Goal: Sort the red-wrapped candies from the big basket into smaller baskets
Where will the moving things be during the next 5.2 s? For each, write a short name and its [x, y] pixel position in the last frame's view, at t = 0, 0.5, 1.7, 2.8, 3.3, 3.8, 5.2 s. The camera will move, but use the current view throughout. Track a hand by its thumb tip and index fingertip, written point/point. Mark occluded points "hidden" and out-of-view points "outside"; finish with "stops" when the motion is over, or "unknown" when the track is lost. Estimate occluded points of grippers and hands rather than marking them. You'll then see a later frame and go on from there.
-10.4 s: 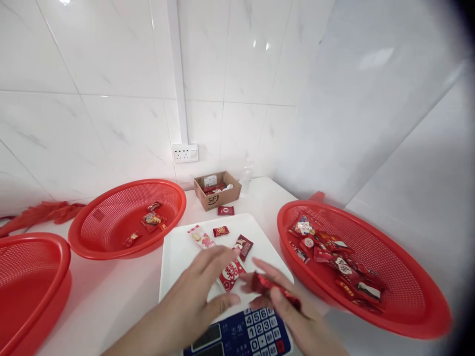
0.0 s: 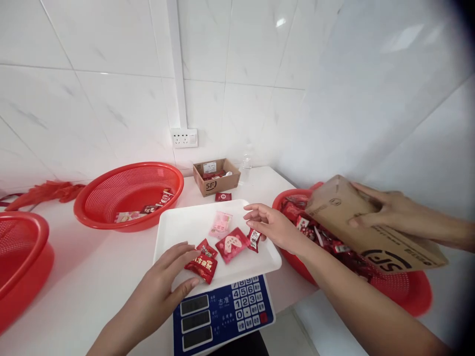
red candy with gold lettering: [203, 262] [205, 255] hidden [198, 222] [189, 225] stops
red candy packet with pale oval picture: [232, 244] [232, 244] [233, 253] [205, 250] [200, 251] [200, 251] [212, 255]
small dark red candy with white label: [255, 238] [249, 228] [243, 235] [225, 244] stops
left hand: [193, 276]/[199, 253] [189, 257]/[206, 243] [241, 269]/[247, 238] [205, 262]/[212, 228] [156, 279]/[166, 253] [167, 278]/[173, 254] [214, 266]/[224, 256]
right hand: [248, 222]/[243, 211] [250, 237]/[244, 217] [292, 251]/[287, 232] [306, 251]/[295, 238] unknown

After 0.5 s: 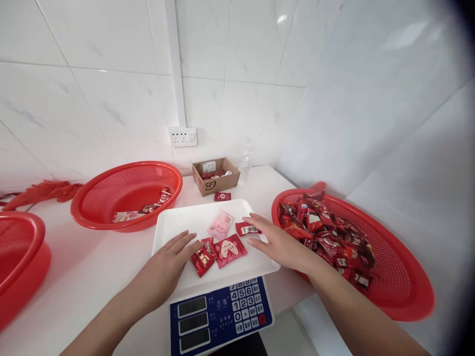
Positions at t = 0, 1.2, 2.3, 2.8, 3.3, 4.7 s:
red candy with gold lettering: [203, 256] hidden [196, 222] [187, 226] stops
red candy packet with pale oval picture: [229, 250] [231, 254] [203, 251] [198, 252] [198, 252] [210, 256]
small dark red candy with white label: [247, 228] [241, 236] [223, 246] stops
left hand: [187, 258]/[204, 244] [239, 270]/[246, 238] [202, 263]/[210, 229] [153, 281]/[163, 254] [163, 280]/[170, 255] [212, 267]/[222, 257]
right hand: [249, 238]/[243, 218] [291, 252]/[286, 232] [305, 252]/[294, 239] unknown

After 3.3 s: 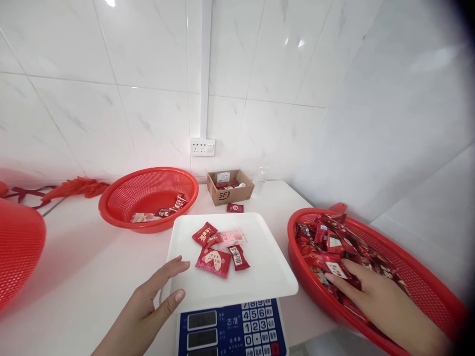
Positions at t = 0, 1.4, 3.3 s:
red candy packet with pale oval picture: [213, 261] [225, 268] [203, 271]
left hand: [180, 285]/[186, 261] [227, 280]/[238, 270] [69, 228]/[105, 210]

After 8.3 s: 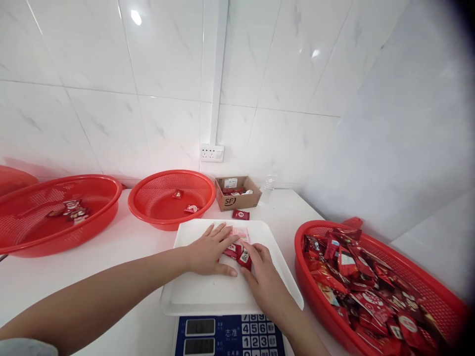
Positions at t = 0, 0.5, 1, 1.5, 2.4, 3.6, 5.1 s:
white plastic tray: [231, 267] [231, 267] [231, 267] [231, 267] [217, 276] [237, 271] [226, 274]
slim red candy with pale label: hidden hidden [234, 226] [207, 216] [167, 202] stops
right hand: [245, 267]/[239, 241] [252, 260]/[248, 237] [253, 261]/[252, 238] [249, 264]/[249, 243] [263, 270]/[264, 250] [259, 280]/[251, 261] [333, 313]/[333, 298]

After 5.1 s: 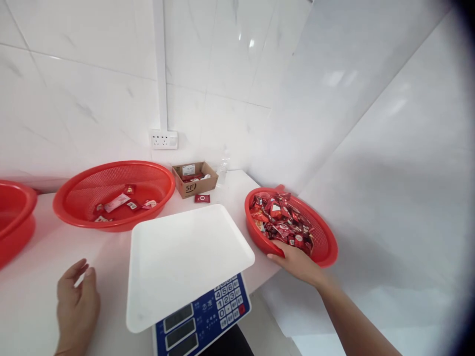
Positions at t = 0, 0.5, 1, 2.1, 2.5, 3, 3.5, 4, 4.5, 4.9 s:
large red snack packet: hidden hidden [241, 212] [199, 252] [205, 256] [206, 258] [200, 249] [200, 245] [201, 247] [203, 244]
right hand: [271, 249]/[270, 240] [267, 220]/[264, 214] [256, 209]/[257, 220] [202, 260]/[190, 261] [205, 253]/[197, 260] [207, 245]/[210, 260] [207, 253]/[192, 254] [207, 250]/[197, 265] [207, 248]/[202, 267] [209, 246]/[208, 265]

